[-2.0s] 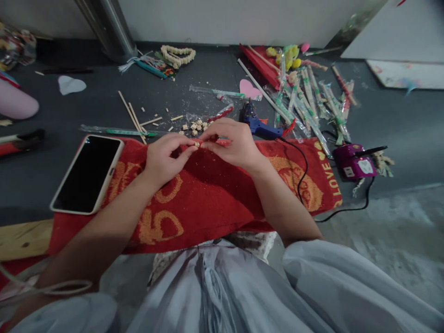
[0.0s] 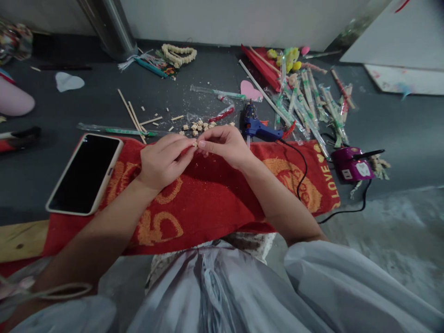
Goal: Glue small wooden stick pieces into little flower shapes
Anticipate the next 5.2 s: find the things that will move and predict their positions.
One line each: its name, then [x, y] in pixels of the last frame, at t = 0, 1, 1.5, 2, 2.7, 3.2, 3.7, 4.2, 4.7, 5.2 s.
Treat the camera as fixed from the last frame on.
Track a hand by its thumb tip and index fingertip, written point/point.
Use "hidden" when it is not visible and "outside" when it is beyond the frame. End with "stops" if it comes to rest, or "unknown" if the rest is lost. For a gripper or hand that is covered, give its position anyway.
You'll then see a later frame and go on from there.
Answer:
left hand: [192, 147]/[195, 145] [192, 147]/[196, 145] [192, 150]/[198, 146] [190, 145]/[195, 141] [192, 143]/[195, 138] [197, 142]/[195, 144] [200, 142]/[199, 147] [201, 143]/[197, 145] [203, 143]/[197, 145] [199, 143]/[194, 144]
right hand: [194, 149]/[195, 146] [196, 148]/[198, 148] [197, 151]/[197, 149] [194, 146]/[194, 144] [197, 143]/[195, 141] [196, 145]/[194, 141] [197, 142]/[194, 141] [195, 145]/[192, 145] [267, 128]/[263, 118] [256, 134]/[261, 124]

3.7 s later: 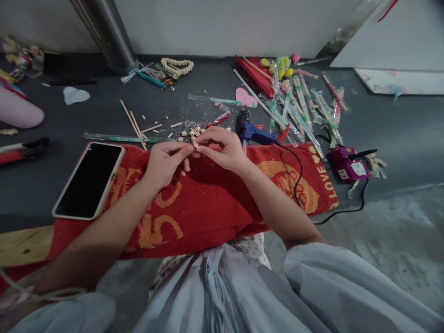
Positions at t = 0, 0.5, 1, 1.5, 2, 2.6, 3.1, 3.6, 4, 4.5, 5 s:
blue hot glue gun: [248, 130] [248, 130] [248, 130] [246, 128] [252, 94] [228, 108] [211, 115] [211, 118] stops
small wooden flower cluster: [195, 145] [195, 148] [195, 148] [193, 146] [190, 144] [198, 152] [172, 128] [177, 131] stops
left hand: [198, 147]/[197, 152] [198, 148]/[195, 150] [200, 148]/[196, 150] [197, 148]/[192, 149] [194, 146]/[189, 146] [201, 154]/[197, 155] [174, 129]/[171, 130] [176, 133]/[176, 132] [176, 135]/[177, 133] stops
right hand: [194, 148]/[192, 147] [193, 150]/[190, 150] [262, 132]/[258, 123] [253, 138]/[257, 128] [248, 106]/[244, 111] [224, 118]/[224, 130] [219, 131]/[218, 147] [220, 134]/[222, 150] [218, 135]/[220, 149] [219, 135]/[224, 151] [219, 135]/[225, 149]

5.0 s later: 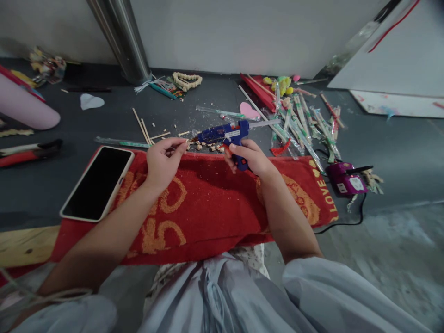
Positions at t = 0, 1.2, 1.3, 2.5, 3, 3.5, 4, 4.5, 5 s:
blue hot glue gun: [226, 135] [227, 135] [228, 135] hidden hidden hidden [251, 142] stops
small wooden flower cluster: [187, 142] [188, 142] [188, 142] [200, 155] stops
tiny cut wooden stick piece: [175, 126] [175, 126] [175, 126] [175, 126] [183, 127] [192, 128] [201, 153] hidden hidden
left hand: [186, 144]/[188, 143] [186, 145]/[187, 142] [186, 144]/[187, 142] [197, 157]/[200, 157] [197, 158]/[202, 158] [197, 158]/[201, 157] [200, 155]/[199, 154] [203, 158]/[199, 158] [202, 158]/[199, 159]
right hand: [228, 146]/[231, 159] [228, 145]/[231, 159] [228, 145]/[231, 159] [201, 132]/[198, 133] [180, 126]/[177, 131] [199, 130]/[194, 132] [202, 153]/[206, 153] stops

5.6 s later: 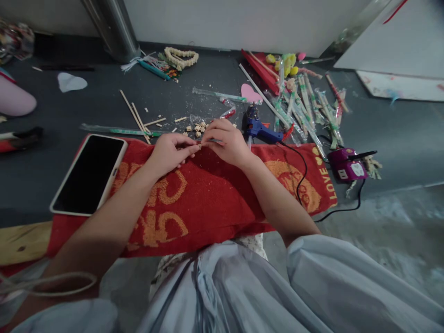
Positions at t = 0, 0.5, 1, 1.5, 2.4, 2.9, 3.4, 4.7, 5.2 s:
small wooden flower cluster: [200, 145] [199, 146] [201, 146] [200, 145] [202, 144] [201, 145] [201, 138] stops
left hand: [201, 148]/[199, 148] [200, 150]/[199, 149] [206, 149]/[198, 152] [202, 146]/[197, 149] [201, 147]/[201, 146] [199, 146]/[200, 148] [202, 140]/[202, 140] stops
right hand: [202, 140]/[202, 145] [201, 142]/[200, 146] [201, 145]/[196, 145] [201, 146]/[199, 145] [202, 149]/[202, 145] [202, 153]/[201, 145] [202, 147]/[201, 139] [206, 138]/[203, 135] [206, 136]/[203, 142]

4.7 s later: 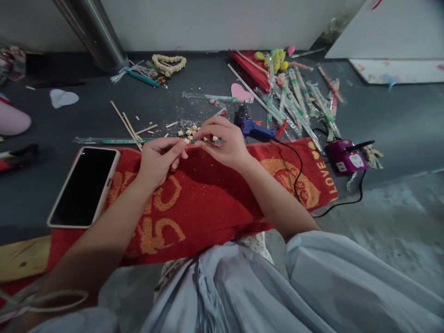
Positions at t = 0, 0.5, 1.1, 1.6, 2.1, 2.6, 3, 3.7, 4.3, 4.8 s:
small wooden flower cluster: [187, 141] [188, 141] [174, 136] [180, 138] [189, 146] stops
left hand: [189, 141]/[188, 145] [190, 142]/[187, 146] [179, 132]/[176, 140] [183, 137]/[183, 143] [186, 149]/[186, 147] [187, 152]/[187, 149] [189, 151]/[189, 147] [188, 147]/[189, 143] [187, 149]/[190, 145] [189, 151]/[191, 150]
right hand: [194, 143]/[193, 140] [196, 140]/[194, 146] [212, 129]/[211, 134] [202, 133]/[212, 142] [199, 140]/[202, 144] [196, 145]/[195, 149] [197, 146]/[196, 149] [190, 149]/[191, 144] [191, 148]/[192, 148] [191, 151]/[193, 150]

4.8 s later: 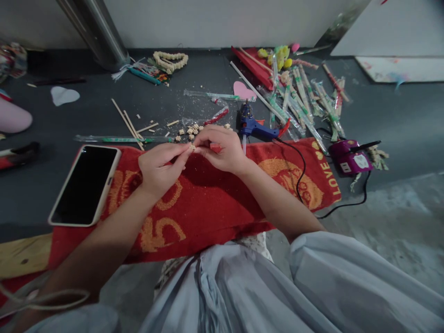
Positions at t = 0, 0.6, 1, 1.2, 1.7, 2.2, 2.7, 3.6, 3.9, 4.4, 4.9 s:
blue hot glue gun: [248, 123] [248, 123] [248, 123] [248, 123] [248, 123] [248, 123] [248, 123] [248, 123] [249, 123] [251, 78] [208, 114]
small wooden flower cluster: [192, 146] [193, 140] [191, 141] [191, 142] [191, 144] [191, 142] [191, 141] [192, 143] [191, 143] [178, 132] [174, 128]
left hand: [190, 149]/[192, 148] [188, 145]/[192, 139] [189, 146]/[189, 142] [190, 146]/[188, 144] [188, 147]/[188, 147] [187, 144]/[188, 145] [193, 144]/[191, 147] [196, 146]/[190, 147] [195, 145]/[190, 147] [182, 133]/[178, 138] [177, 127]/[176, 133]
right hand: [192, 150]/[194, 149] [193, 140]/[194, 141] [193, 142]/[193, 144] [192, 143]/[190, 143] [191, 146]/[189, 145] [193, 144]/[191, 144] [194, 145]/[191, 140] [255, 135]/[258, 122] [254, 131]/[253, 122] [246, 104]/[232, 113] [221, 122]/[219, 143]

